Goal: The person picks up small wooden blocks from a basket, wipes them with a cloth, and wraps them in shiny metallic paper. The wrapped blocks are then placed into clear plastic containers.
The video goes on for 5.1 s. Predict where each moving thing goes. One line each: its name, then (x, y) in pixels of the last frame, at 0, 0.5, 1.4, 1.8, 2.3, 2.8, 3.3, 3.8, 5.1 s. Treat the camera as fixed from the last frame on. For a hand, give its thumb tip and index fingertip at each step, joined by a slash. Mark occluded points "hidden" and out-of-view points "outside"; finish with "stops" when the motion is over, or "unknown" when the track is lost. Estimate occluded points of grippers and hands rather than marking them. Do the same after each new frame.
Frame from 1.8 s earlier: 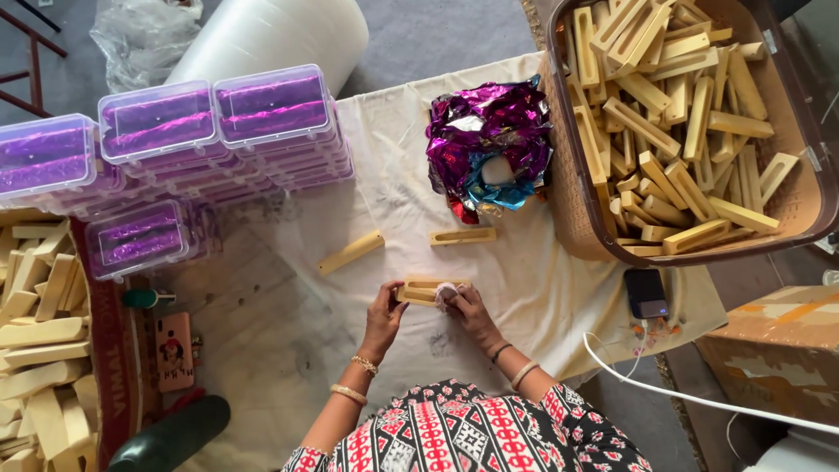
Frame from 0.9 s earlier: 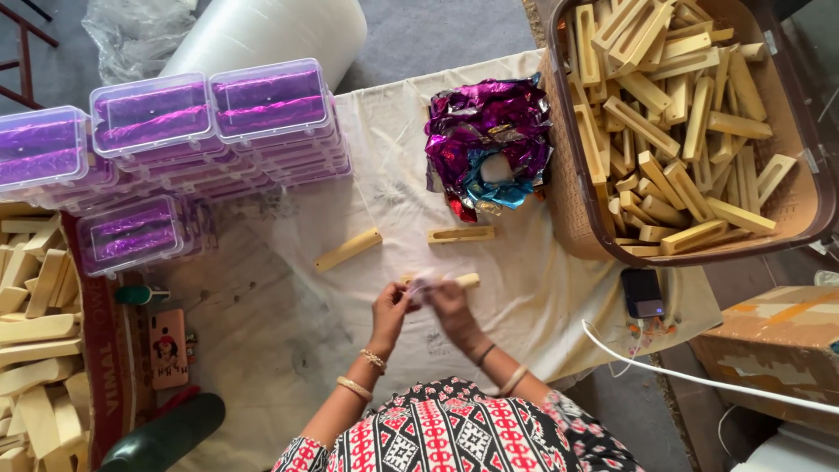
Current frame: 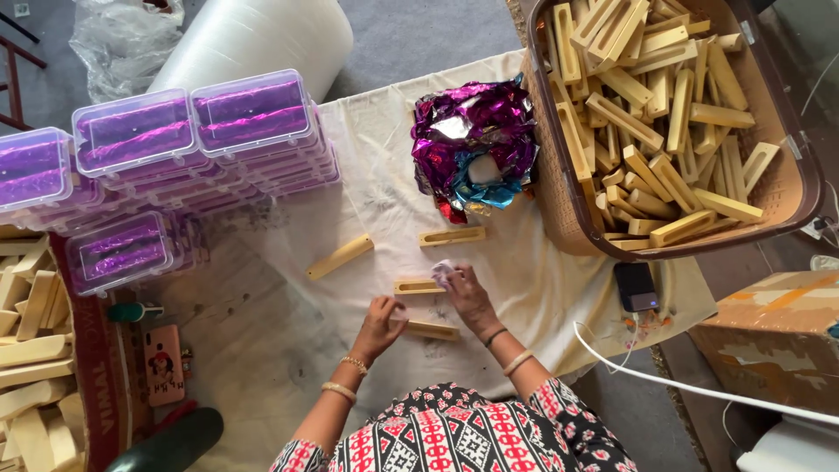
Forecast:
small pale wiping cloth: (443, 273) (438, 285) (478, 266) (423, 282) (520, 217) (531, 230) stops
slotted wooden block: (427, 330) (427, 330) (427, 330) (427, 330) (427, 330) (425, 323) (411, 273) (413, 274) (431, 239)
slotted wooden block: (425, 286) (420, 287) (436, 277) (439, 289) (411, 272) (411, 277) (413, 278) (414, 280) hidden
slotted wooden block: (452, 237) (452, 237) (452, 237) (452, 237) (452, 237) (452, 237) (452, 237) (452, 237) (508, 238)
left hand: (404, 321)/(401, 308) (407, 295)/(405, 279) (415, 296)/(413, 290) (415, 305)/(420, 314) (392, 288)/(388, 272) (404, 340)/(405, 323) (394, 290)/(389, 272) (389, 292)/(388, 275) (422, 232)/(419, 216)
right hand: (446, 283)/(448, 275) (442, 294)/(438, 285) (474, 283)/(467, 270) (428, 294)/(423, 281) (511, 222)/(522, 206) (452, 333)/(444, 318) (434, 262)/(435, 257) (436, 256)/(438, 248) (506, 259)/(522, 248)

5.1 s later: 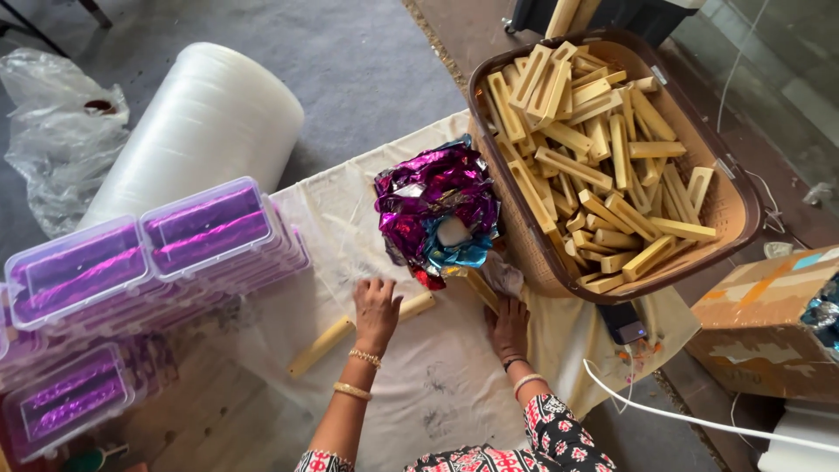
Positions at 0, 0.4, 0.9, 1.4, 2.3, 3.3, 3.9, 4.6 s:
blue and silver foil sheet: hidden hidden hidden hidden (439, 250) (430, 293) (405, 366) (410, 409)
left hand: (400, 301)/(393, 286) (431, 229)/(427, 214) (440, 255)/(436, 243) (442, 263)/(439, 256) (434, 274)/(433, 263) (402, 323)/(411, 313) (381, 376)/(389, 369) (375, 412)/(374, 404)
right hand: (486, 309)/(500, 294) (488, 309)/(501, 294) (489, 309)/(501, 294) (489, 314)/(495, 299) (452, 231)/(454, 218) (453, 244)/(462, 226) (436, 370)/(427, 352) (427, 380)/(418, 373)

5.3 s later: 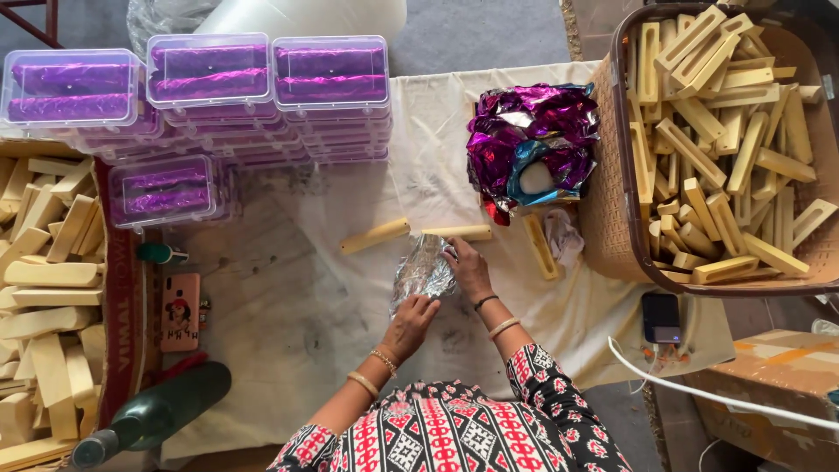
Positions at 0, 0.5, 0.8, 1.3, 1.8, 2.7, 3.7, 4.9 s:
smooth wooden block: (375, 236) (375, 236) (375, 236) (375, 236) (375, 236) (445, 270) (445, 287) (441, 287)
blue and silver foil sheet: (425, 273) (441, 296) (441, 298) (446, 305) stops
left hand: (430, 315)/(436, 302) (430, 316)/(435, 289) (434, 311)/(433, 278) (438, 300)/(425, 267) (416, 285)/(410, 263) (429, 288)/(425, 271) (427, 297)/(426, 284) (419, 307)/(413, 285)
right hand: (442, 252)/(450, 243) (452, 258)/(465, 238) (452, 284)/(463, 265) (464, 292)/(465, 283) (441, 299)/(433, 256) (437, 294)/(435, 258) (455, 260)/(443, 247) (456, 300)/(456, 276)

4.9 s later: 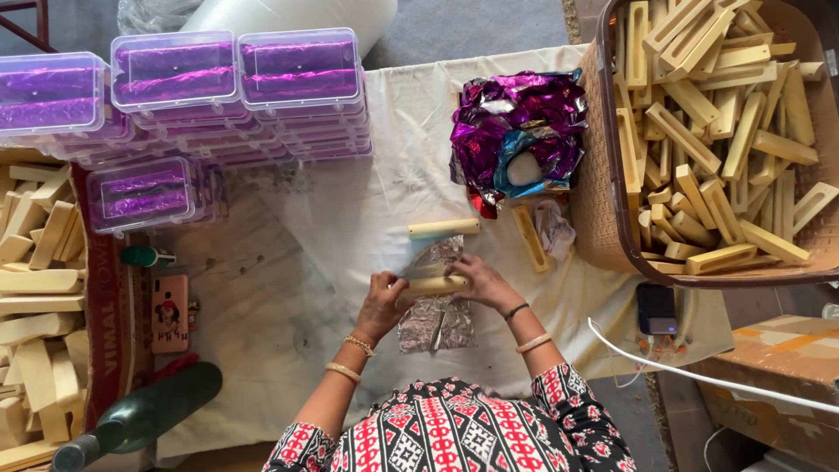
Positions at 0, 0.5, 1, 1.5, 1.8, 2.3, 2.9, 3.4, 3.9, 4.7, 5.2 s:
left hand: (413, 305)/(406, 283) (405, 295)/(402, 282) (403, 298)/(392, 262) (399, 304)/(408, 302) (399, 310)/(406, 307) (398, 308)/(402, 307) (411, 301)/(406, 300) (402, 294)/(408, 283) (403, 288)/(405, 280) (399, 299)/(410, 289) (412, 297)/(411, 281)
right hand: (451, 297)/(450, 273) (460, 294)/(453, 274) (457, 293)/(465, 250) (465, 291)/(458, 282) (465, 292)/(464, 289) (463, 295)/(463, 291) (457, 294)/(463, 288) (461, 288)/(461, 273) (459, 285)/(462, 267) (475, 289)/(465, 272) (473, 293)/(466, 275)

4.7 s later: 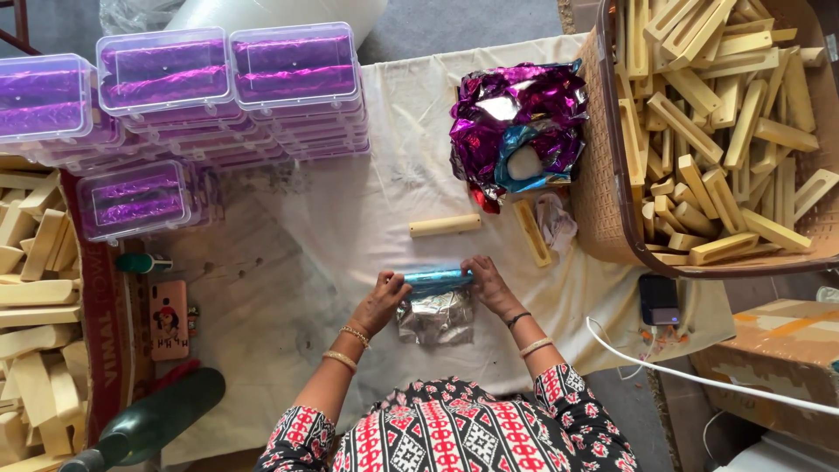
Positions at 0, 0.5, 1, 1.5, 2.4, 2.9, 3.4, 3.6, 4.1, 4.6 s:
blue and silver foil sheet: (435, 299) (436, 299) (435, 303) (433, 302) (436, 298) (433, 287) (434, 285) (437, 279) stops
left hand: (398, 297)/(409, 288) (411, 295)/(410, 280) (404, 291)/(417, 270) (402, 290)/(416, 269) (407, 292)/(416, 270) (395, 299)/(411, 269) (405, 287)/(411, 275) (402, 276)/(407, 267) (405, 268)/(400, 261) (401, 268)/(392, 258)
right hand: (474, 286)/(463, 270) (473, 290)/(465, 272) (462, 294)/(464, 277) (458, 340)/(455, 323) (471, 298)/(458, 292) (463, 282)/(457, 276) (457, 277)/(459, 274) (470, 271)/(462, 267) (466, 268)/(468, 256) (457, 268)/(467, 257)

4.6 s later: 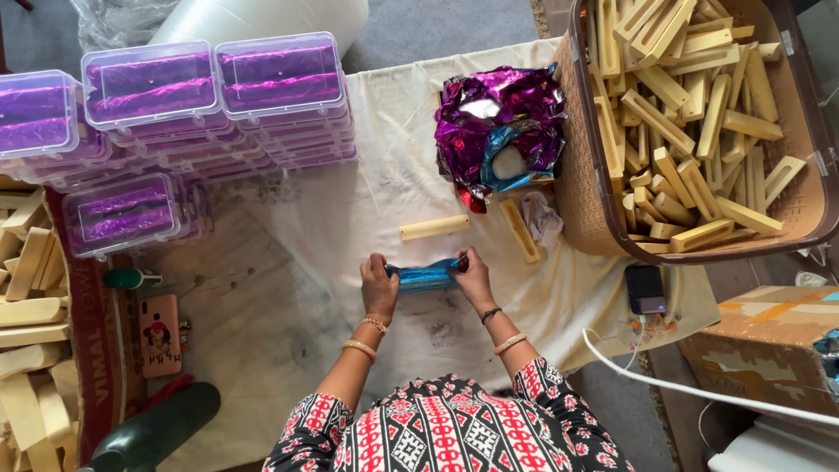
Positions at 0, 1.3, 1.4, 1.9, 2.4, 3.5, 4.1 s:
blue and silver foil sheet: (426, 275) (433, 275) (426, 276) (432, 288) (400, 267) (353, 227) (357, 223)
left hand: (393, 271)/(383, 262) (422, 293)/(425, 279) (421, 294)/(426, 278) (419, 304)/(416, 284) (391, 280)/(377, 263) (345, 238)/(320, 236) (373, 256)/(367, 246)
right hand: (448, 269)/(458, 257) (454, 270)/(455, 262) (438, 286)/(436, 270) (446, 300)/(446, 277) (419, 272)/(424, 252) (372, 218)/(388, 209) (466, 272)/(470, 272)

